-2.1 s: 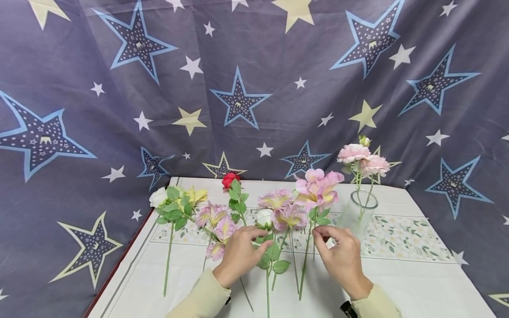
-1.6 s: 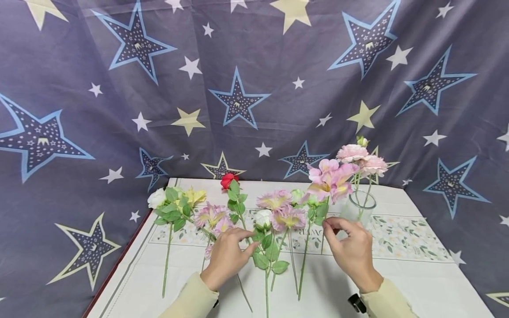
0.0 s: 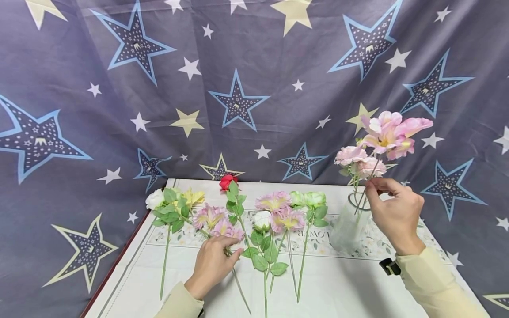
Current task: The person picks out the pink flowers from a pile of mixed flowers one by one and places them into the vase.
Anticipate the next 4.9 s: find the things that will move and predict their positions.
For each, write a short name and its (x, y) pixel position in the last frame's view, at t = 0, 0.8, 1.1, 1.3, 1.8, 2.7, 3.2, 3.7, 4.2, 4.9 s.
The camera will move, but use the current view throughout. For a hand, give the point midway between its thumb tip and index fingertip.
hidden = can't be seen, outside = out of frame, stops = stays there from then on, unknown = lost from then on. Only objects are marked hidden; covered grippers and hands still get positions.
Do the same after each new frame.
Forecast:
pink iris flower: (390, 139) (383, 144) (369, 154) (366, 157) (364, 165) (362, 200) stops
left hand: (236, 244) (235, 245) (235, 245) (235, 245) (236, 244) (236, 245) (236, 245) (235, 244) (215, 239) (225, 259)
right hand: (363, 181) (360, 182) (355, 190) (353, 193) (349, 196) (356, 204) (360, 208) (352, 228) (344, 239) (330, 253)

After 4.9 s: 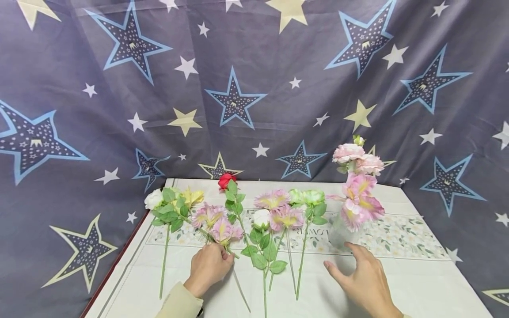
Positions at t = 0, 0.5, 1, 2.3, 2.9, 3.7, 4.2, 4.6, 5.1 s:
pink iris flower: (226, 232) (226, 233) (226, 231) (252, 208) (270, 202) (288, 208) (293, 210) (296, 211) (309, 211)
left hand: (224, 258) (224, 262) (224, 263) (246, 241) (264, 236) (280, 236) (283, 238) (285, 239) (280, 237)
right hand: (329, 251) (323, 254) (323, 254) (304, 245) (298, 245) (283, 245) (282, 245) (282, 246) (290, 242)

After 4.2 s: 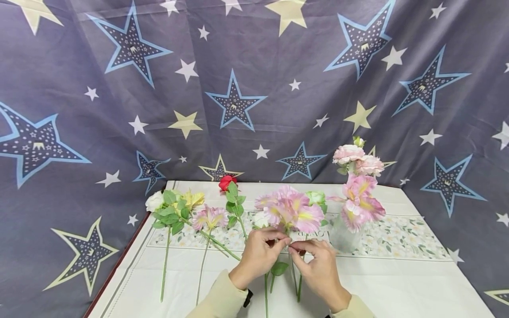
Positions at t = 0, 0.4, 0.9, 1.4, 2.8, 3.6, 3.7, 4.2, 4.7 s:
pink iris flower: (293, 211) (297, 212) (310, 212) (328, 204) (397, 196) (431, 176) (434, 172) (441, 155) (423, 143)
left hand: (284, 239) (286, 240) (281, 238) (267, 236) (237, 242) (233, 242) stops
right hand: (283, 247) (284, 247) (291, 243) (305, 237) (359, 228) (386, 208) (389, 205) (394, 186) (382, 177)

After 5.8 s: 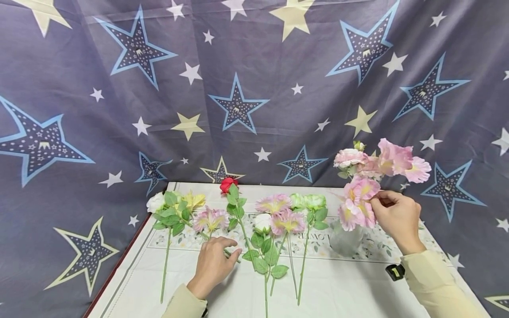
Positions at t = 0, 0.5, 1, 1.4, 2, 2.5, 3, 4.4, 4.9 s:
pink iris flower: (398, 163) (388, 169) (391, 185) (393, 194) (390, 200) stops
left hand: (234, 245) (235, 246) (235, 246) (233, 247) (234, 247) (232, 246) (227, 245) (198, 252) (196, 250)
right hand: (365, 197) (362, 205) (361, 202) (361, 205) (355, 224) (346, 235) (334, 243) (323, 253) (324, 255)

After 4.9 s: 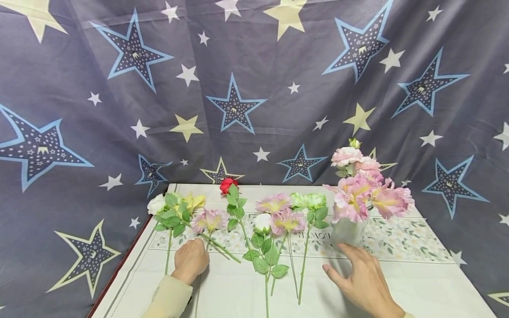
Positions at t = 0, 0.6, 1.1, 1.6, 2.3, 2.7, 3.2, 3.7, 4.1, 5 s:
pink iris flower: (210, 221) (216, 207) (230, 197) (232, 192) (248, 189) (262, 194) (283, 195) (288, 198) (291, 199) (316, 190)
left hand: (196, 251) (206, 242) (219, 234) (232, 230) (255, 231) (268, 233) (283, 236) (287, 238) (288, 237) (264, 238)
right hand: (323, 254) (322, 253) (322, 252) (322, 249) (311, 243) (298, 243) (286, 243) (285, 244) (287, 244) (306, 235)

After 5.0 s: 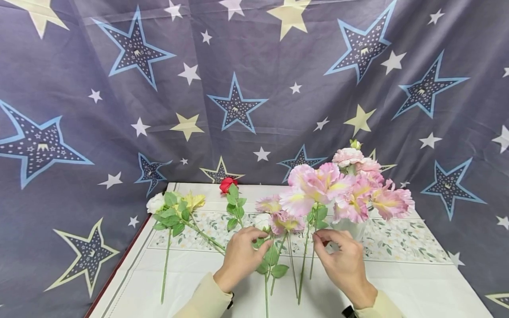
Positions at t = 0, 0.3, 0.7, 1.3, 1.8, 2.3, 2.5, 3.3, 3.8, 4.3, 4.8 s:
pink iris flower: (317, 190) (333, 184) (357, 175) (390, 156) (412, 148) (429, 137) (428, 138) (398, 153) (384, 164) (379, 177) (379, 195)
left hand: (264, 237) (253, 238) (241, 239) (234, 239) (230, 241) stops
right hand: (308, 235) (319, 231) (338, 223) (368, 209) (379, 195) (387, 180) (385, 181) (368, 191) (367, 203) (358, 203) (362, 207)

